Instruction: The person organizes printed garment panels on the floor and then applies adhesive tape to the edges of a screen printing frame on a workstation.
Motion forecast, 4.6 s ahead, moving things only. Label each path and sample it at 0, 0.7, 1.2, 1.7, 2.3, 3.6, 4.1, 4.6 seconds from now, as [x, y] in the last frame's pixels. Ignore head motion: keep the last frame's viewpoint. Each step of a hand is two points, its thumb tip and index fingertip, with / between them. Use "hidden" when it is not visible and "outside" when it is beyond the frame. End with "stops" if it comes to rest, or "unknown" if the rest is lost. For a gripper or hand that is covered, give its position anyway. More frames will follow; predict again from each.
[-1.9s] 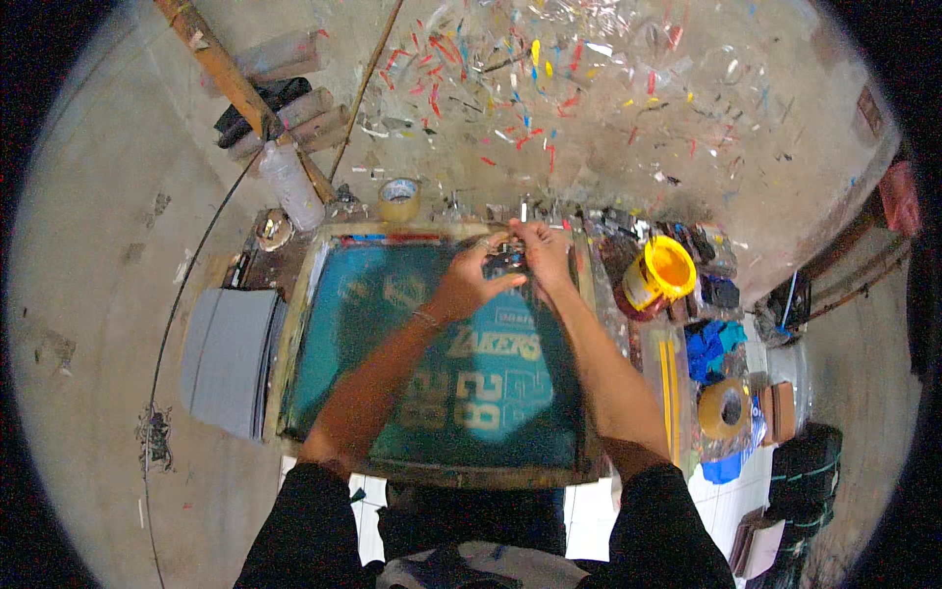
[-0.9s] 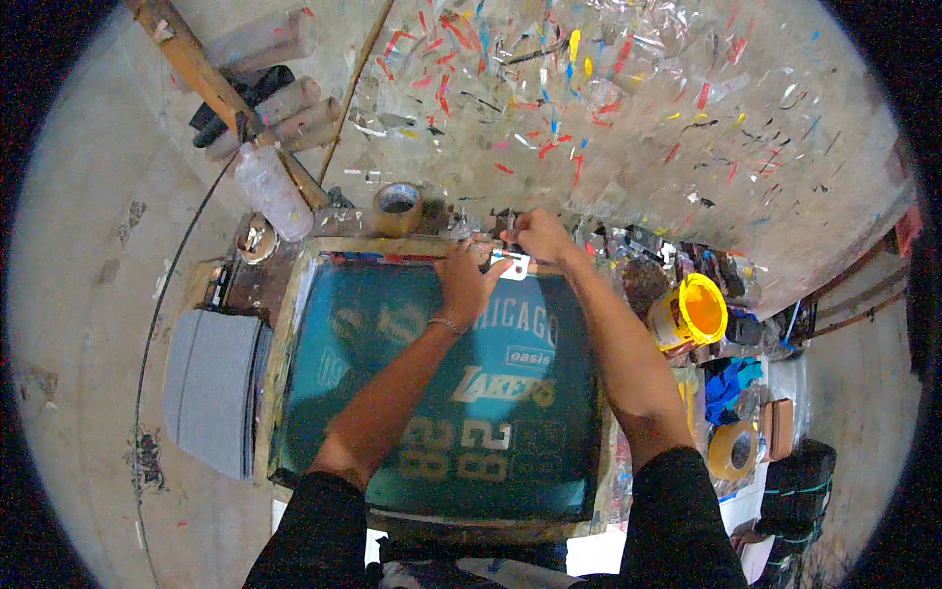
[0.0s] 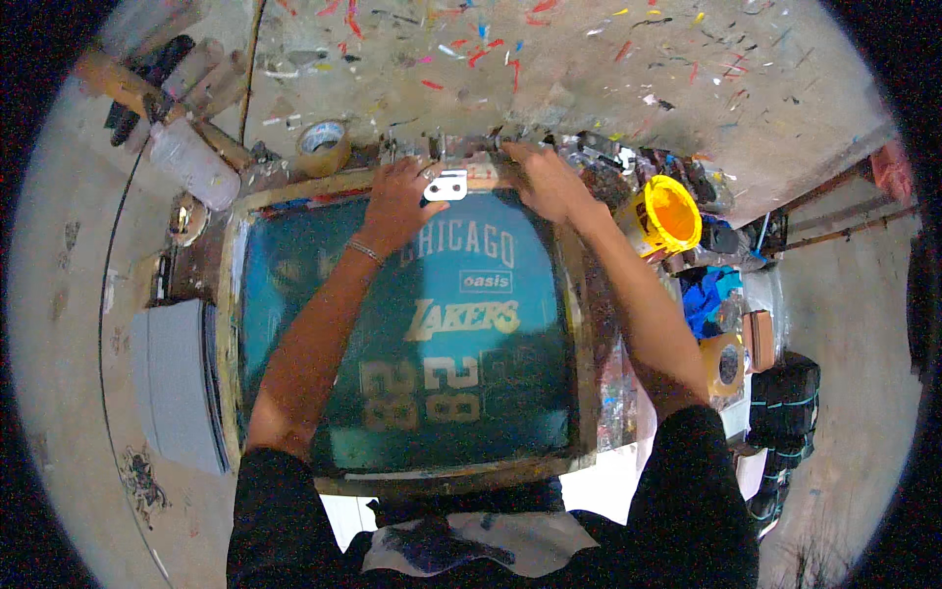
metal hinge clamp: [445, 184] [441, 184] [451, 178] [439, 188] [454, 185] [459, 184] [466, 173] [463, 171]
left hand: [443, 208]/[436, 165] [442, 206]/[435, 164] [465, 198]/[451, 155] [419, 202]/[417, 170] [462, 190]/[456, 170] [462, 185]/[455, 167] [481, 172]/[457, 157] [471, 173]/[455, 155]
right hand: [520, 181]/[514, 155] [552, 232]/[570, 223] [517, 165]/[525, 150] [454, 208]/[441, 171] [433, 147]/[449, 136] [446, 152]/[472, 161] [435, 138]/[441, 150] [421, 143]/[452, 146]

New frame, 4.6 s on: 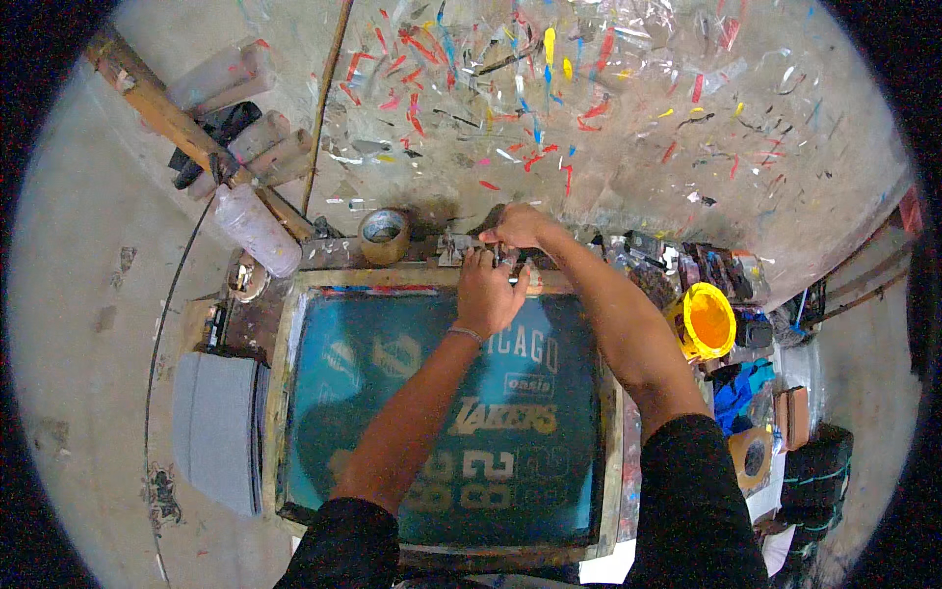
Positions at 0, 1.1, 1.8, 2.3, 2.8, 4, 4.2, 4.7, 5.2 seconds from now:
wooden screen printing frame with teal mesh: [445, 412] [445, 412] [445, 412] [445, 412] [445, 412] [444, 401] [439, 396] [444, 385] [442, 371]
metal hinge clamp: [515, 271] [525, 264] [516, 254] [517, 264] [514, 269] [504, 301] stops
clear plastic sheet with yellow stripes: [690, 430] [690, 430] [690, 430] [690, 430] [690, 430] [690, 430] [690, 430] [690, 480] [544, 533]
left hand: [523, 274]/[509, 253] [539, 261]/[526, 245] [538, 270]/[520, 252] [535, 276]/[514, 256] [531, 279]/[512, 260] [460, 565]/[461, 534] [455, 548]/[458, 526] [453, 551]/[441, 525] [436, 570]/[422, 543]
right hand: [477, 239]/[506, 243] [486, 240]/[485, 223] [496, 226]/[509, 226] [505, 235]/[511, 252] [500, 237]/[518, 255] [582, 532]/[586, 521] [587, 535]/[588, 528] [683, 528]/[705, 511] outside

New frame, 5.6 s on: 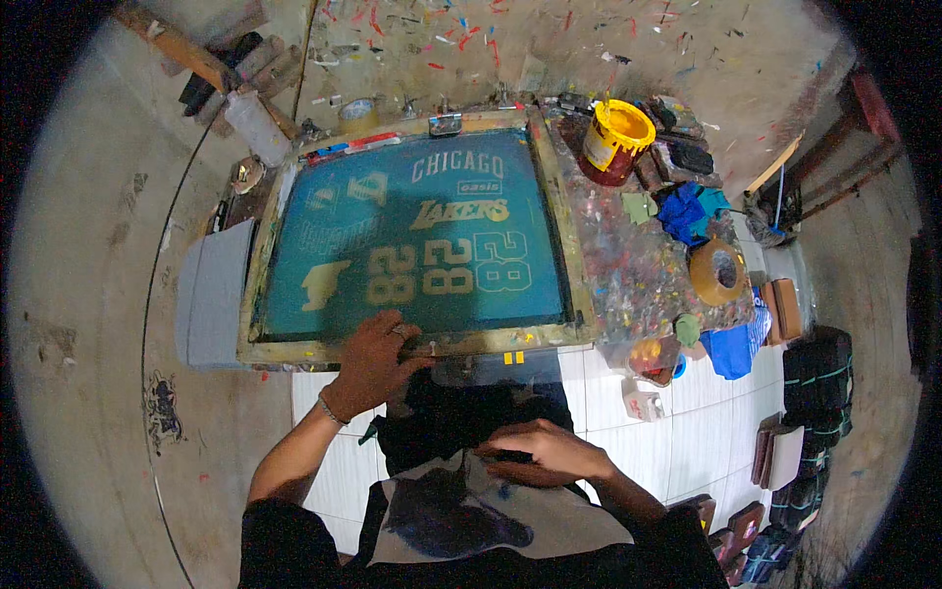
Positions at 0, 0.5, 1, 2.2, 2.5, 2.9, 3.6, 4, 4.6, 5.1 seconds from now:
left hand: [428, 365]/[411, 332] [429, 367]/[416, 340] [423, 369]/[413, 341] [423, 383]/[413, 357] [419, 379]/[407, 352] [419, 379]/[408, 355] [424, 380]/[414, 353] stops
right hand: [495, 468]/[485, 450] [485, 433]/[480, 413] [658, 278]/[658, 267] [672, 271]/[674, 268] [669, 330]/[672, 323] [683, 339]/[681, 334] [676, 335]/[673, 315] [681, 336]/[688, 336] [677, 321]/[682, 313] [682, 302]/[683, 306]

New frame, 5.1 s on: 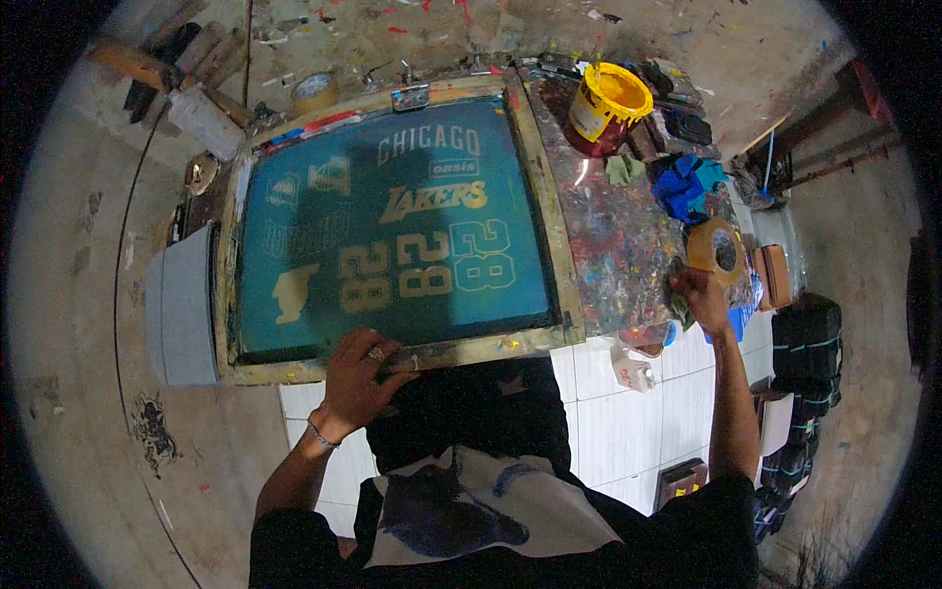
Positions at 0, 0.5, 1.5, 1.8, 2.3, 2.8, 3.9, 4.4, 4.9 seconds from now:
pale green cloth scrap: [624, 169] [624, 169] [624, 169] [624, 169] [624, 169] [618, 167] [618, 182] [632, 187] [629, 182]
right hand: [677, 281]/[678, 284] [680, 276]/[681, 279] [669, 283]/[669, 286] [666, 284]/[668, 283] [671, 278]/[678, 270] [633, 195]/[639, 187] [631, 187]/[634, 181] [649, 200]/[652, 194] [647, 188]/[641, 178]

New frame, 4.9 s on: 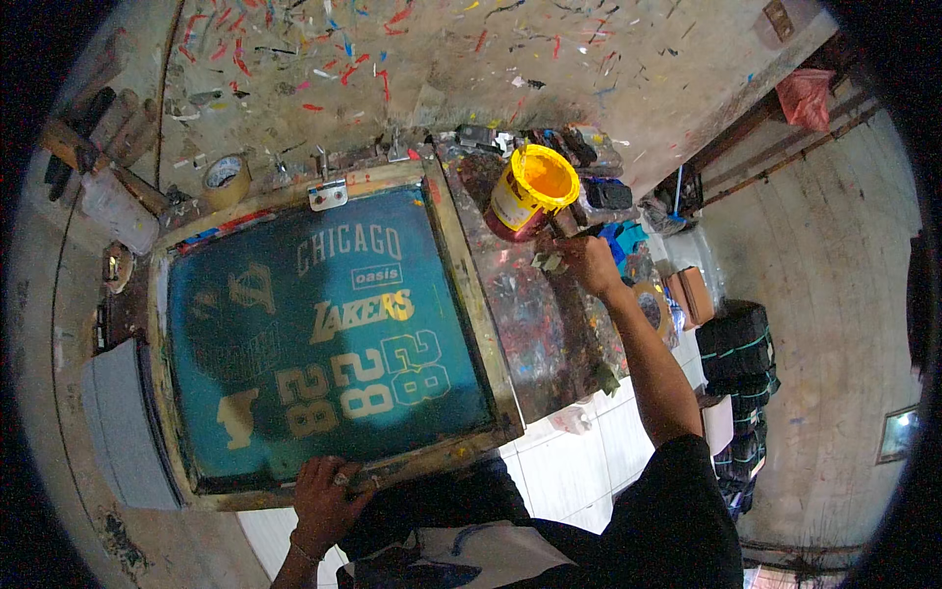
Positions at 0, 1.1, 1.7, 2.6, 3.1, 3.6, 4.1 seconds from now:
left hand: [367, 492]/[353, 469] [373, 491]/[357, 469] [374, 491]/[356, 470] [371, 503]/[355, 482] [395, 501]/[376, 467] [571, 394]/[573, 373] [569, 397]/[572, 374]
right hand: [568, 259]/[561, 249] [561, 249]/[563, 250] [560, 248]/[565, 248] [556, 244]/[563, 242] [576, 260]/[582, 249] [602, 375]/[594, 362] [602, 386]/[599, 370]

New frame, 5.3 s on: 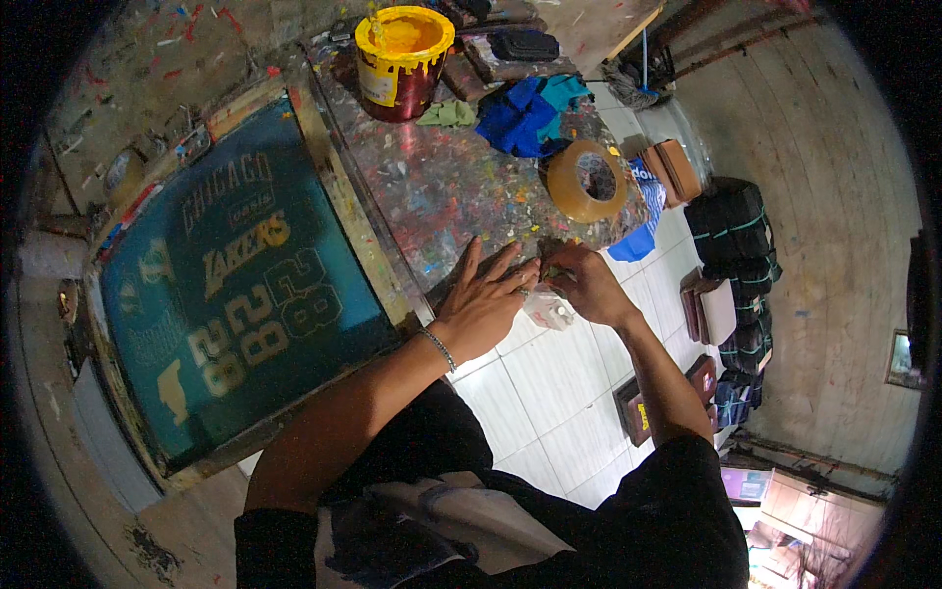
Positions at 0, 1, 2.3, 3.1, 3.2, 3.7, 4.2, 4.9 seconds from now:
wooden screen printing frame with teal mesh: [233, 280] [233, 280] [233, 280] [229, 279] [232, 280] [212, 292] stops
large roll of tan packing tape: [587, 181] [587, 181] [587, 181] [587, 181] [591, 177] [587, 184] [547, 228] [466, 398]
dark blue cloth: [514, 119] [514, 119] [514, 119] [514, 119] [514, 119] [514, 119] [510, 129] [494, 150]
left hand: [508, 304]/[527, 279] [511, 310]/[527, 286] [541, 366]/[547, 331] [280, 444]/[258, 422] [276, 441]/[254, 421] [314, 405]/[292, 378] [537, 240]/[569, 167] [437, 364]/[430, 359]
right hand: [548, 282]/[544, 270] [545, 276]/[544, 269] [574, 253]/[578, 232] [492, 256]/[493, 222] [539, 207]/[554, 172] [577, 206]/[616, 154] [545, 297]/[601, 204] [479, 439]/[477, 361]

